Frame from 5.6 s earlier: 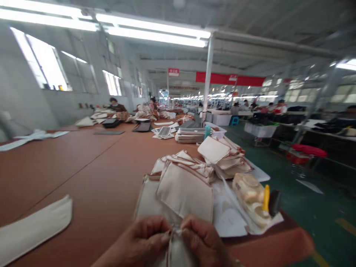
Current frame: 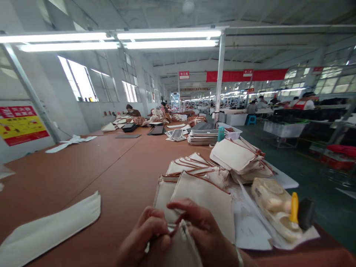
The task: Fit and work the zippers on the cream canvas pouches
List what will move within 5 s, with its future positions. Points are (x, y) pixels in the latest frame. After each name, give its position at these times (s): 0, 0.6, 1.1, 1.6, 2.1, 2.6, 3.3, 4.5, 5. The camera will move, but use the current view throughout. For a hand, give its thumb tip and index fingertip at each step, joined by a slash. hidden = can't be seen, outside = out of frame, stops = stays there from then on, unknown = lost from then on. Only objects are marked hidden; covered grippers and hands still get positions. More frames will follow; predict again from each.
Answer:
cream canvas pouch with brown zipper: (179, 248) outside outside outside outside outside outside outside outside
left hand: (167, 236)/(167, 243) (174, 252)/(169, 264) (179, 266)/(180, 260) (186, 266)/outside (186, 263)/outside (191, 264)/outside (191, 256)/outside outside (188, 248)/outside
right hand: (180, 226)/(172, 206) outside/(182, 265) (186, 264)/outside (188, 257)/outside (191, 262)/outside outside unknown

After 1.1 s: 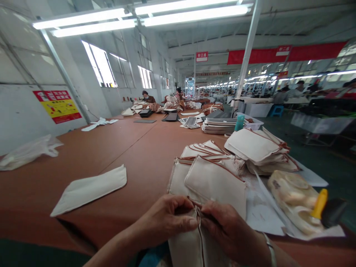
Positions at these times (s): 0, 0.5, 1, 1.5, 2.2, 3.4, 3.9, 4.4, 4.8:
cream canvas pouch with brown zipper: (196, 241) (205, 240) (204, 241) (206, 248) (204, 249) (220, 257) (214, 256) (220, 255) (223, 259)
left hand: (200, 223)/(199, 220) (207, 223)/(201, 231) (205, 222)/(201, 234) (209, 224)/(201, 238) (210, 217)/(207, 239) (220, 229)/(208, 241) (208, 211)/(208, 247) (218, 238)/(216, 243) (224, 247)/(221, 251)

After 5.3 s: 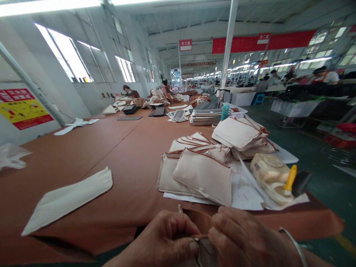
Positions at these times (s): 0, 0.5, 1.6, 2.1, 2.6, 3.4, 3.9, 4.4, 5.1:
cream canvas pouch with brown zipper: (201, 254) (204, 254) hidden hidden (183, 216) (196, 234) (199, 238) (202, 242) (199, 247)
left hand: (203, 247)/(200, 251) (208, 252)/(199, 253) unknown
right hand: (218, 237)/(211, 245) (205, 237)/(215, 246) unknown

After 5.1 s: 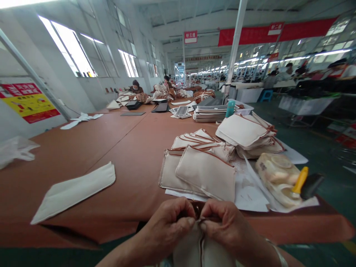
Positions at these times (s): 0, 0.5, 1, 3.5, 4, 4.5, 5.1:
cream canvas pouch with brown zipper: (200, 247) (201, 250) (199, 250) (248, 128) stops
cream canvas pouch with brown zipper: (206, 173) (206, 173) (206, 173) (204, 176) (233, 213) (192, 222) (179, 238)
left hand: (191, 226)/(192, 230) (203, 231)/(201, 239) (206, 225)/(201, 235) unknown

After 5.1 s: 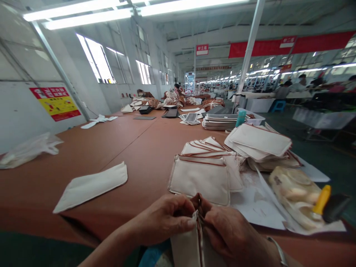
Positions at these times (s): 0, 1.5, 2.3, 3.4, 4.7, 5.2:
cream canvas pouch with brown zipper: (195, 241) (212, 250) (215, 250) (211, 253) (216, 253) (202, 249)
left hand: (198, 228)/(197, 222) (216, 242)/(210, 241) (208, 228)/(208, 237) (219, 224)/(211, 238) (198, 234)/(187, 243) (170, 238)/(159, 238)
right hand: (210, 227)/(211, 236) (217, 231)/(223, 237) (212, 229)/(220, 232) (219, 232)/(219, 248) (243, 233)/(241, 246) (222, 225)/(230, 233)

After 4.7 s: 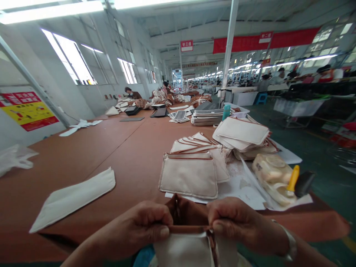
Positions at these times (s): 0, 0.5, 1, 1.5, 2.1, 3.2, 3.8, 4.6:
cream canvas pouch with brown zipper: (192, 243) (182, 241) (171, 248) (183, 249) (194, 248) (197, 254) (200, 247) (200, 249)
left hand: (174, 229)/(166, 239) (149, 237)/(140, 239) (166, 218)/(166, 228) (188, 235)/(183, 234) (187, 231)/(189, 235) (203, 230)/(194, 240) (203, 237)/(196, 247) (197, 236)/(196, 246)
right hand: (216, 220)/(217, 233) (201, 216)/(209, 222) (179, 244)/(180, 245) (192, 224)/(191, 227) (194, 224)/(197, 227) unknown

